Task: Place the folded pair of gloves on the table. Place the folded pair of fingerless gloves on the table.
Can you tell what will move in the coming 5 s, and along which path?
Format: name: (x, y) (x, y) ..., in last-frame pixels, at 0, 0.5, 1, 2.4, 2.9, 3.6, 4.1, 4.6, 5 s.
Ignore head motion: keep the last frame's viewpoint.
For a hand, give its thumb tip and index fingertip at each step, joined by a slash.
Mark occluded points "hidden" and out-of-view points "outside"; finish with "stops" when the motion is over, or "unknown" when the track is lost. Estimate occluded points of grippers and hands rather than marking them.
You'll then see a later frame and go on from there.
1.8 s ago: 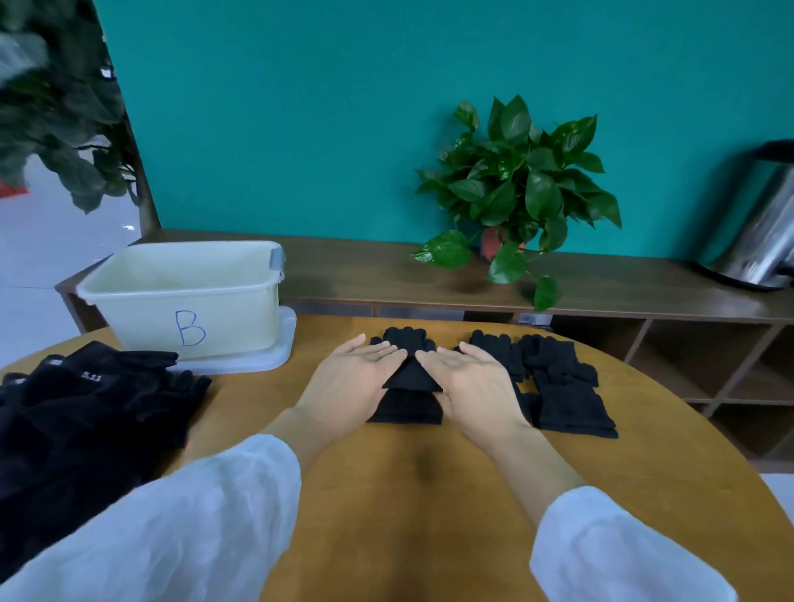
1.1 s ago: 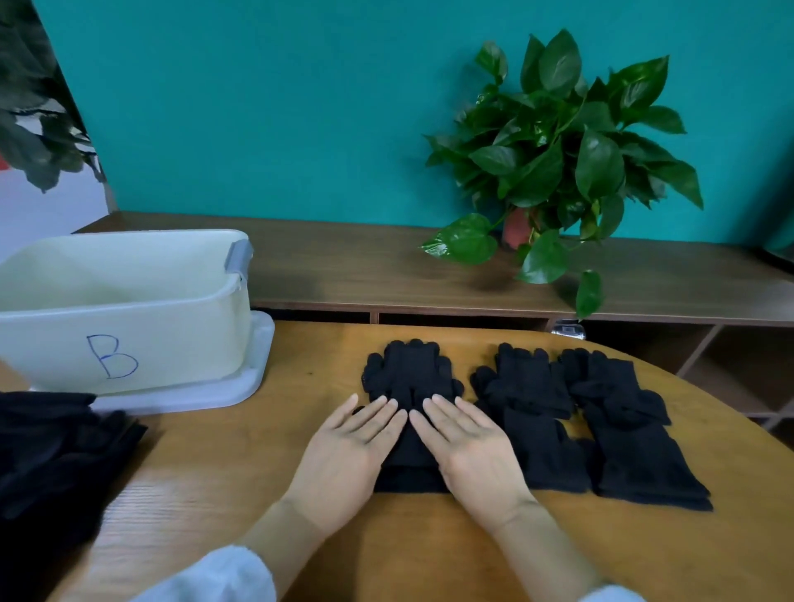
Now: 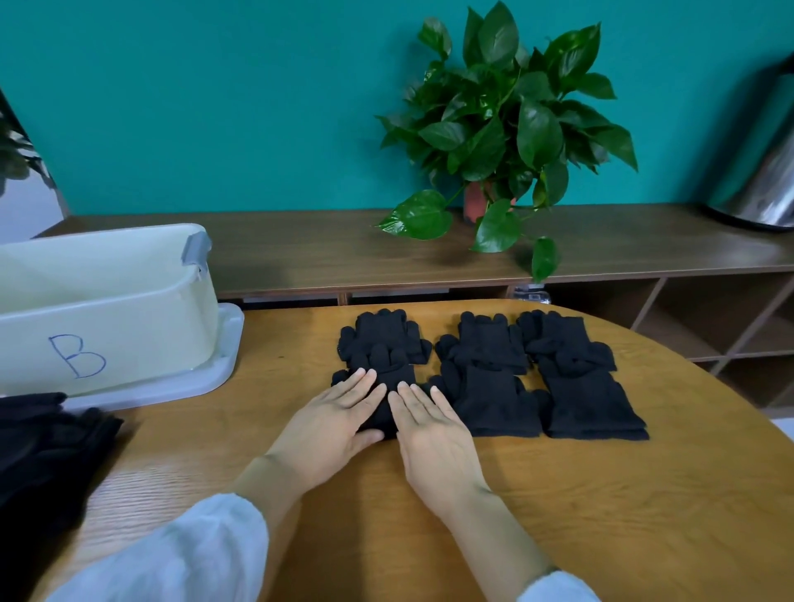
black fingerless glove: hidden outside outside outside outside outside outside outside (302, 599)
left hand: (389, 427)/(386, 370) (313, 537)/(300, 428) outside outside outside outside/(101, 543) outside/(120, 594) (236, 505)/(244, 498) outside
right hand: (406, 457)/(400, 408) (368, 479)/(370, 413) outside/(130, 512) outside (17, 544)/outside outside outside (335, 494)/(329, 499) outside/(347, 601)

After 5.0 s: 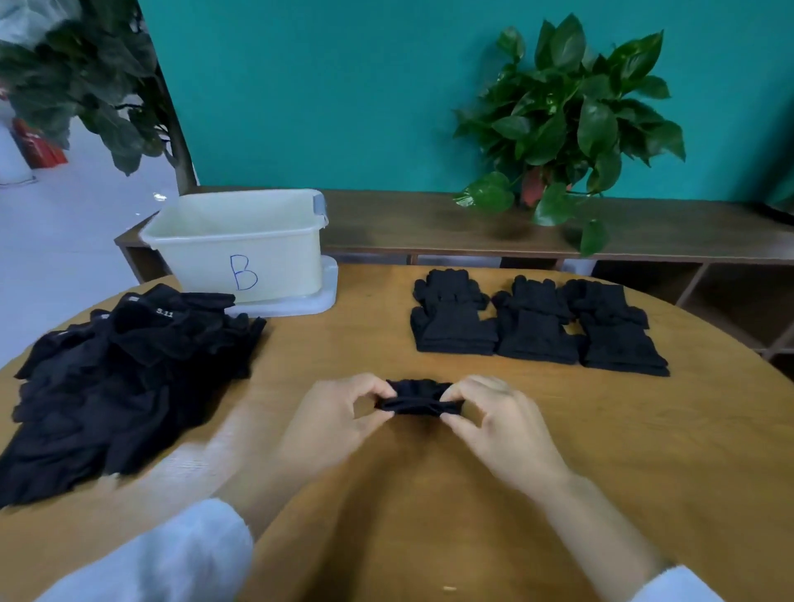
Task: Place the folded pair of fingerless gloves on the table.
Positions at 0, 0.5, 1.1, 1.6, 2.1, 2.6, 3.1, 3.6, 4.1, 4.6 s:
black fingerless glove: (418, 397) (415, 475) (418, 457) (404, 457) stops
black fingerless glove: hidden (167, 333) (167, 333) (167, 333) (167, 333) (167, 333) (168, 344) (150, 336) (208, 325) (276, 324)
left hand: (390, 411)/(397, 407) (384, 464)/(402, 438) (407, 470)/(402, 409) (364, 445)/(359, 396) (197, 468)/(203, 440) (94, 318)/(107, 309) (139, 302)/(118, 325) (111, 313)/(106, 318) (155, 300)/(176, 292) (232, 295)/(238, 288)
right hand: (442, 416)/(443, 408) (459, 464)/(445, 457) (424, 479)/(437, 419) (428, 434)/(427, 413) (290, 428)/(289, 419) (210, 335)/(221, 354) (162, 317)/(180, 313) (166, 319)/(161, 312) (217, 312)/(207, 302) (300, 293)/(296, 291)

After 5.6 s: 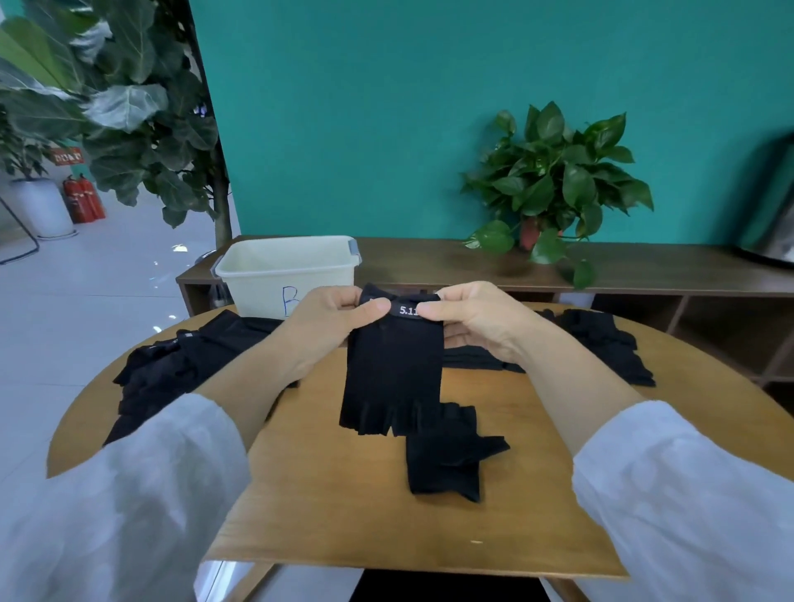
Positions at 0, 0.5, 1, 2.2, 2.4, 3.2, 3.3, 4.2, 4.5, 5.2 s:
black fingerless glove: (395, 364) (411, 378) (425, 346) (450, 351) (452, 358) (444, 432) (445, 433) (442, 441) (442, 442) (436, 436)
left hand: (387, 303)/(389, 313) (400, 336)/(399, 342) (417, 348)/(408, 324) (433, 326)/(439, 321) (434, 338)/(440, 332) (419, 474)/(429, 461) (412, 481)/(427, 465) (430, 403)/(430, 378) (437, 435)/(430, 395) (432, 505)/(431, 464)
right hand: (415, 310)/(412, 318) (427, 331)/(430, 339) (432, 325)/(433, 331) (474, 338)/(469, 339) (474, 346)/(469, 345) (489, 485)/(469, 460) (490, 471)/(471, 462) (456, 412)/(450, 387) (449, 434)/(455, 400) (444, 468)/(453, 420)

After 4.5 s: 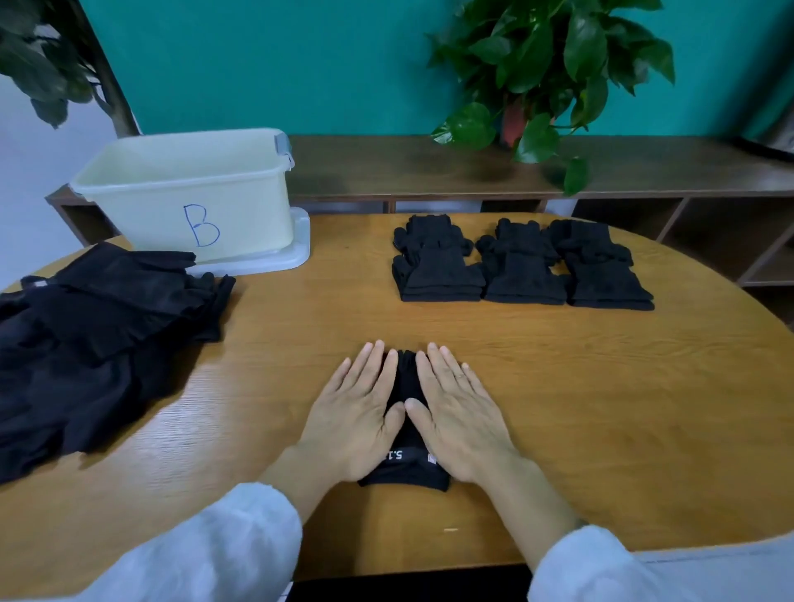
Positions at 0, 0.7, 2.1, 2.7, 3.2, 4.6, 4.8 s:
black fingerless glove: (406, 478) (406, 478) (410, 398) (410, 392) (401, 392) (700, 342) (704, 330)
black fingerless glove: (407, 403) (398, 402) (411, 363) (411, 359) (398, 366) (712, 334) (719, 323)
left hand: (399, 401)/(391, 344) (394, 495)/(393, 434) (375, 396)/(369, 382) (379, 382)/(364, 367) (393, 439)/(386, 399) (686, 364)/(681, 330) (692, 352)/(687, 318)
right hand: (416, 397)/(422, 346) (409, 449)/(420, 379) (448, 385)/(447, 386) (439, 369)/(457, 373) (442, 420)/(401, 378) (695, 379)/(699, 357) (703, 360)/(706, 341)

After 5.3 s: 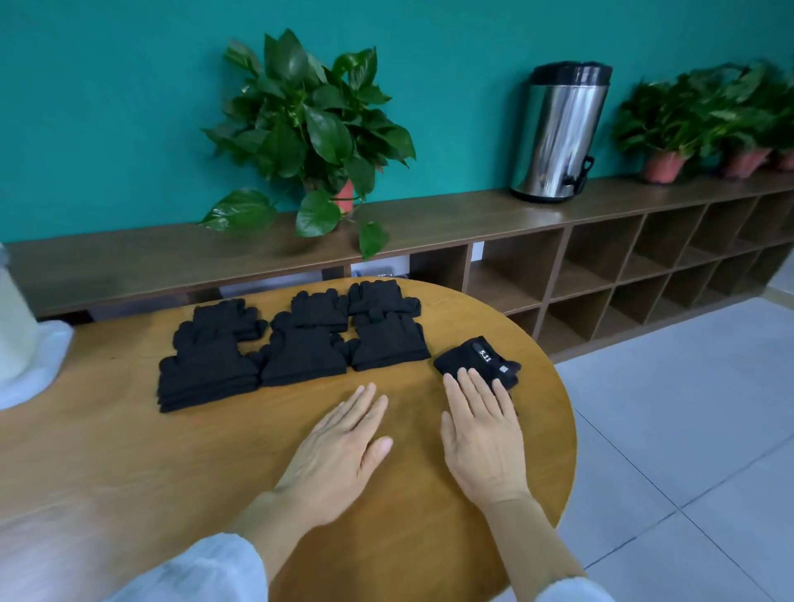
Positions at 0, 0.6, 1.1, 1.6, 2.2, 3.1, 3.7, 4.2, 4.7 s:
black fingerless glove: outside outside outside outside outside outside (39, 446) (85, 582) (73, 592)
left hand: (390, 437)/(386, 384) outside outside outside outside outside (7, 429)/(8, 418) outside (93, 578)/(77, 514)
right hand: (449, 409)/(453, 381) (191, 508)/(178, 471) outside outside outside outside (95, 420)/(69, 413) outside (85, 577)/(129, 498)

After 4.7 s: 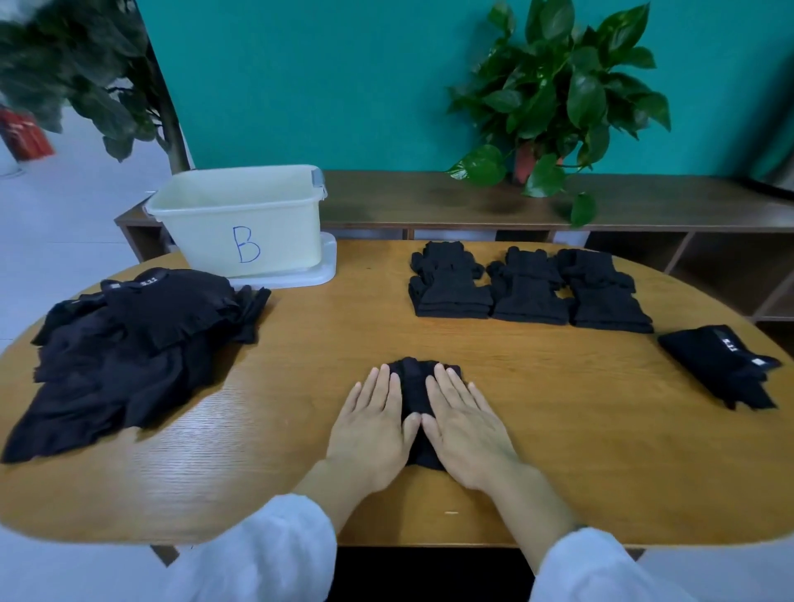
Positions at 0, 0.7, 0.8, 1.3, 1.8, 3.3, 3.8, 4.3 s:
black fingerless glove: (180, 303) (180, 303) (180, 303) (180, 303) (168, 306) (344, 319) (370, 309) (511, 319)
left hand: (417, 405)/(395, 364) (371, 390)/(341, 345) (348, 381)/(321, 338) (178, 350)/(160, 318) (115, 279)/(97, 294) (308, 271)/(313, 274) (348, 276)/(350, 274) (491, 328)/(496, 322)
right hand: (421, 401)/(429, 364) (433, 380)/(438, 356) (425, 370)/(425, 347) (289, 331)/(285, 311) (182, 275)/(197, 281) (362, 279)/(354, 275) (391, 280)/(391, 282) (537, 328)/(535, 317)

